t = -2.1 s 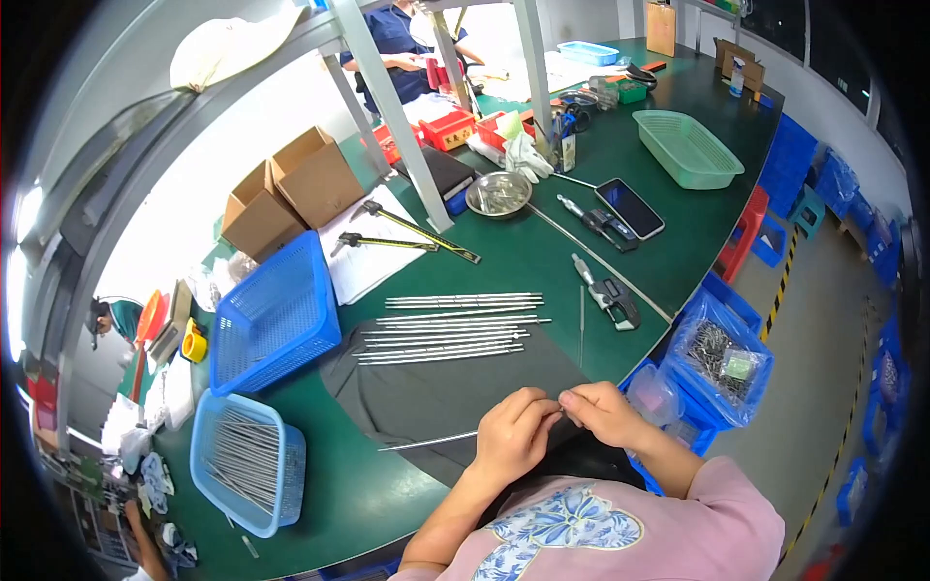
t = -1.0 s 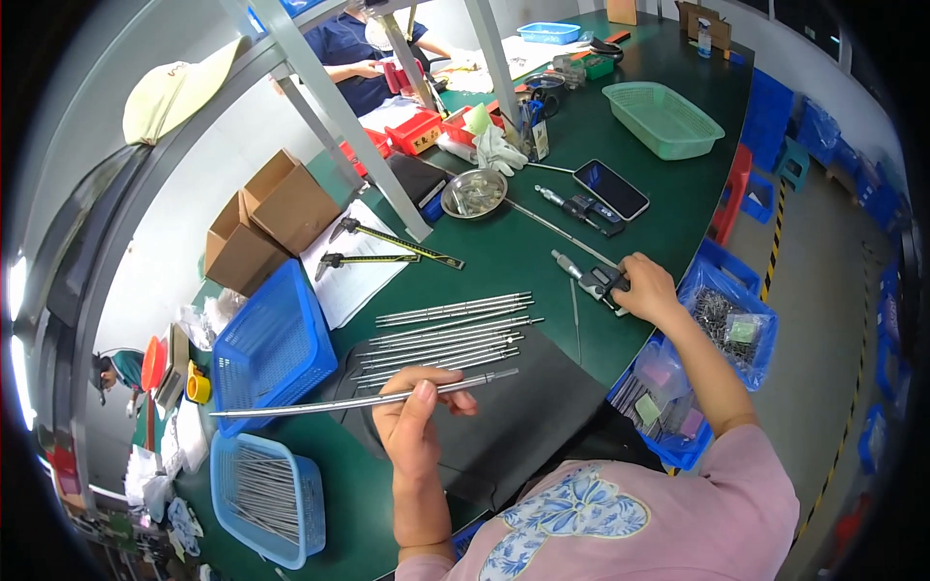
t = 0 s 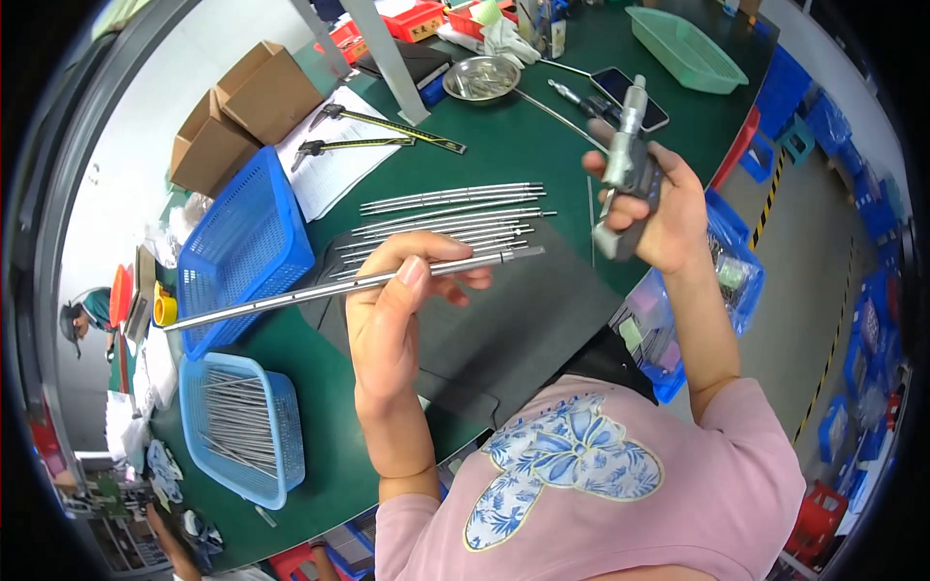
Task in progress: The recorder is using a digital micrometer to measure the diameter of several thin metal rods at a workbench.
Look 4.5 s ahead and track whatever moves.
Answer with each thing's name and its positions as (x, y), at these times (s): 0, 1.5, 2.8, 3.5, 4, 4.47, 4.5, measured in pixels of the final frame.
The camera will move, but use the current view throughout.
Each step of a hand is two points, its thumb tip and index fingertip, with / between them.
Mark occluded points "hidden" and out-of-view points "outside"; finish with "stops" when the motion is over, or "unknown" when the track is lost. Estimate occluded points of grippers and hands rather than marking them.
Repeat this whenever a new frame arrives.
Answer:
digital micrometer: (628, 167) (587, 210) (598, 217) stops
thin steel rod: (356, 283) (401, 302) (407, 302) stops
left hand: (416, 264)/(456, 250) (462, 305)/(489, 292) (467, 306)/(495, 300) (452, 303)/(486, 296) (458, 307)/(488, 297) (451, 305)/(482, 299) (450, 304)/(482, 300)
right hand: (659, 145)/(593, 128) (599, 137)/(535, 207) (613, 135)/(543, 210) (610, 133)/(524, 208) (610, 138)/(555, 203) (610, 136)/(528, 220) (609, 137)/(527, 220)

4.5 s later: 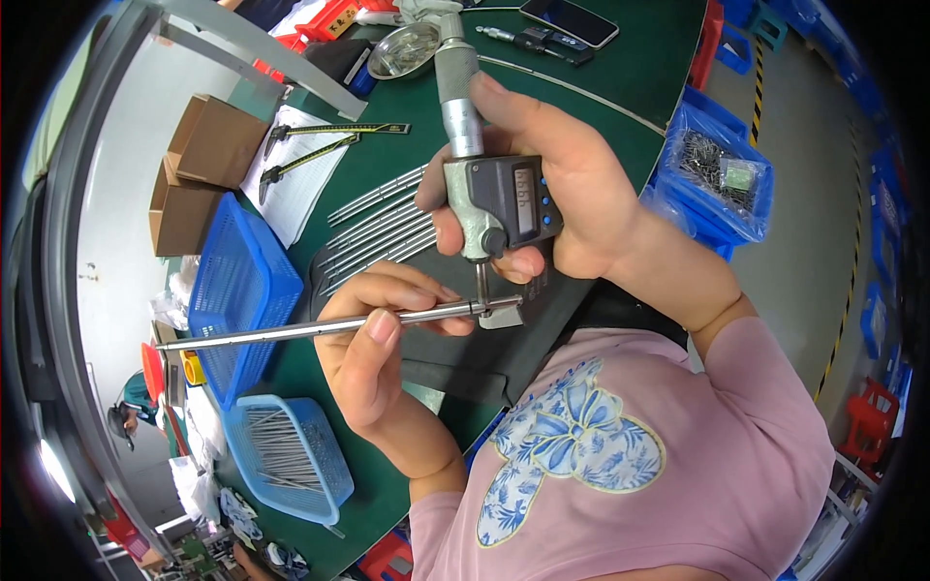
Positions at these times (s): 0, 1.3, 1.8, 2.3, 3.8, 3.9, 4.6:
thin steel rod: (340, 325) (346, 333) (347, 336) hidden (355, 341) stops
right hand: (491, 76)/(432, 205) (503, 78)/(439, 203) (502, 87)/(439, 201) (501, 88)/(453, 209) (499, 96)/(446, 207) (498, 94)/(446, 209) (492, 97)/(454, 214)

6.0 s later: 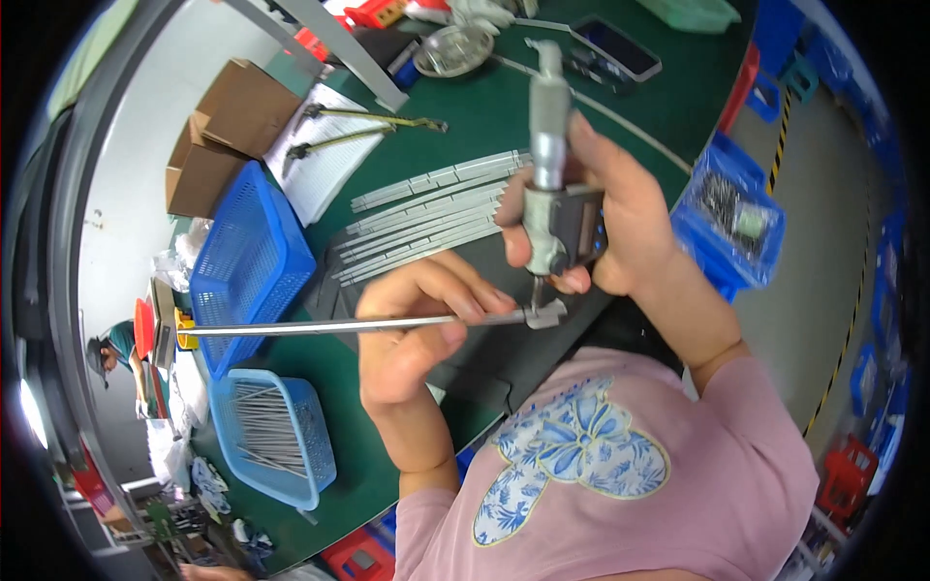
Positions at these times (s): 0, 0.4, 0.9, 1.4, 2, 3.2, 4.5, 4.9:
digital micrometer: (555, 208) (572, 144) (623, 156) (603, 211) (578, 211) (582, 218) (570, 219) (571, 222)
thin steel rod: (371, 324) (473, 260) (497, 281) (418, 285) (408, 307) (418, 304) stops
left hand: (450, 342)/(466, 319) (496, 345)/(528, 337) (379, 326)/(466, 275) (447, 268)/(464, 248) (460, 311)/(473, 296) (469, 313)/(479, 298) (453, 315)/(466, 300) (451, 316)/(464, 299)
right hand: (574, 118)/(511, 210) (552, 155)/(539, 135) (608, 157)/(603, 136) (603, 197)/(567, 194) (601, 120)/(525, 204) (610, 114)/(525, 215) (597, 119)/(517, 215) (595, 123)/(523, 223)

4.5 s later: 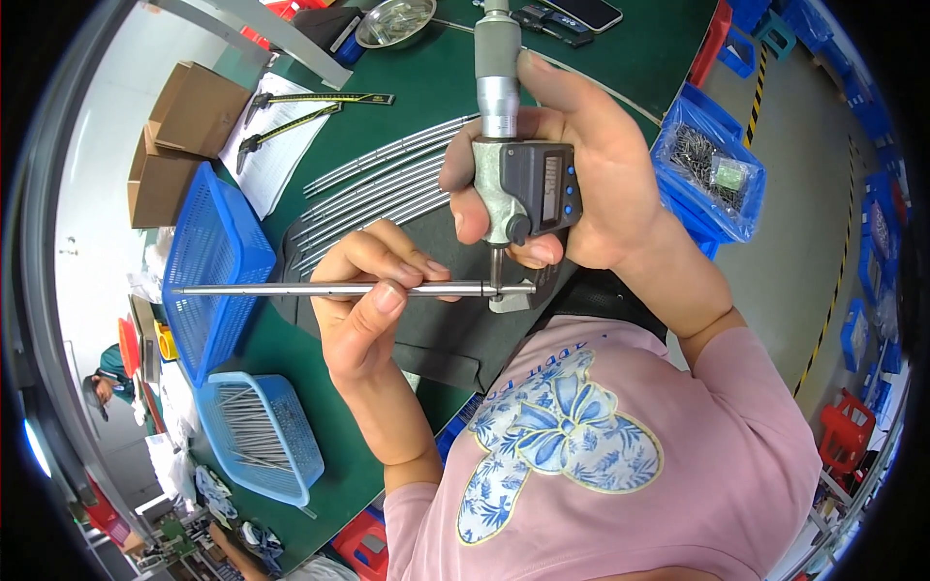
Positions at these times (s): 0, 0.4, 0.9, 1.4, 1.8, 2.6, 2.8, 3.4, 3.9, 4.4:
digital micrometer: (514, 171) (514, 175) (513, 176) (527, 156) (549, 139) (562, 147) (552, 146) (549, 139) (401, 194) (341, 159)
thin steel rod: (356, 289) (357, 287) (356, 292) (363, 298) (432, 342) (424, 310) stops
thin steel rod: (382, 232) (382, 232) (382, 232) (382, 232) (382, 232) (382, 232) (385, 226) (378, 233) (176, 373) (189, 326)
left hand: (391, 295)/(408, 275) (390, 295)/(407, 273) (386, 302)/(405, 279) (394, 314)/(410, 294) (456, 318)/(467, 307) (379, 226)/(375, 217) (376, 229)/(372, 216) (373, 234)/(372, 224) (192, 342)/(178, 333) (184, 341)/(180, 331)
right hand: (537, 53)/(449, 173) (534, 57)/(457, 182) (538, 53)/(449, 177) (551, 62)/(474, 153) (545, 97)/(512, 128) (554, 113)/(524, 134) (548, 114)/(519, 132) (547, 110)/(517, 127) (389, 231)/(376, 199) (327, 203)/(325, 176)

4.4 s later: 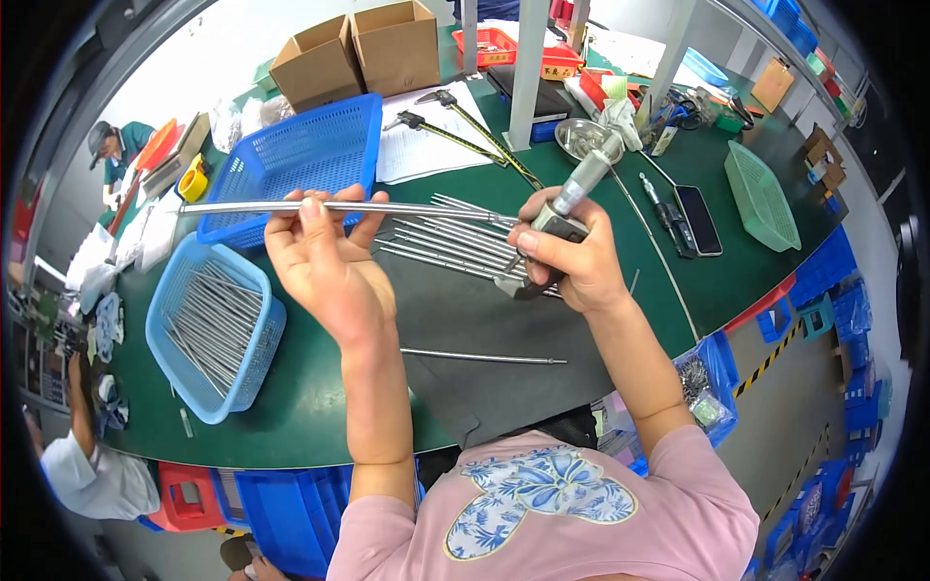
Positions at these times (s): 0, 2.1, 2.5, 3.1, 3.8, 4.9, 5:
digital micrometer: (557, 225) (586, 193) stops
thin steel rod: (353, 206) (482, 204) (483, 205) (483, 212) stops
left hand: (303, 207)/(299, 195) (463, 232)/(453, 218) (463, 233)/(453, 219) (452, 237)/(440, 218) stops
right hand: (525, 242)/(528, 221) (616, 136)/(548, 176) (619, 135)/(548, 176) (620, 133)/(559, 168) (619, 129)/(545, 169) (615, 134)/(556, 167) (614, 135)/(564, 163)

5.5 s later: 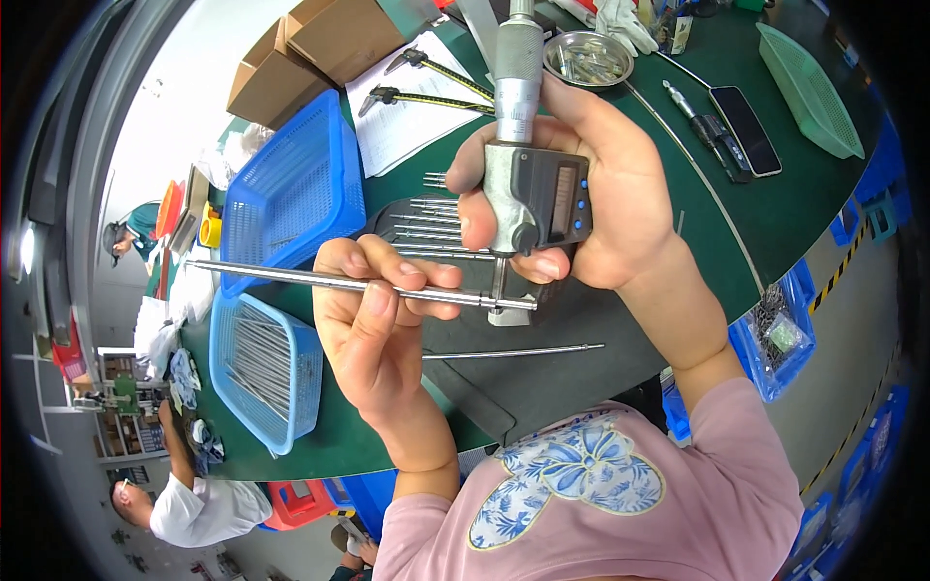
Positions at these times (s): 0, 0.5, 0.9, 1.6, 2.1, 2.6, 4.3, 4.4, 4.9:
digital micrometer: (527, 177) (528, 179) (524, 178) (524, 181) (526, 180) (522, 180) (524, 162) (542, 158) (535, 162)
thin steel rod: (365, 286) (369, 282) (365, 281) (365, 281) (362, 283) (364, 284) (350, 263) (356, 266) (352, 284)
left hand: (374, 287)/(362, 259) (378, 286)/(367, 256) (376, 282)/(364, 257) (378, 283)/(364, 257) (373, 285)/(364, 258) (375, 288)/(361, 257) (398, 254)/(414, 241) (421, 266)/(434, 250) (430, 288)/(430, 267)
right hand: (559, 67)/(463, 155) (557, 60)/(476, 158) (552, 65)/(457, 165) (549, 71)/(483, 151) (563, 56)/(458, 170) (550, 66)/(479, 141) (542, 78)/(473, 160) (571, 50)/(482, 151) (556, 63)/(474, 153)

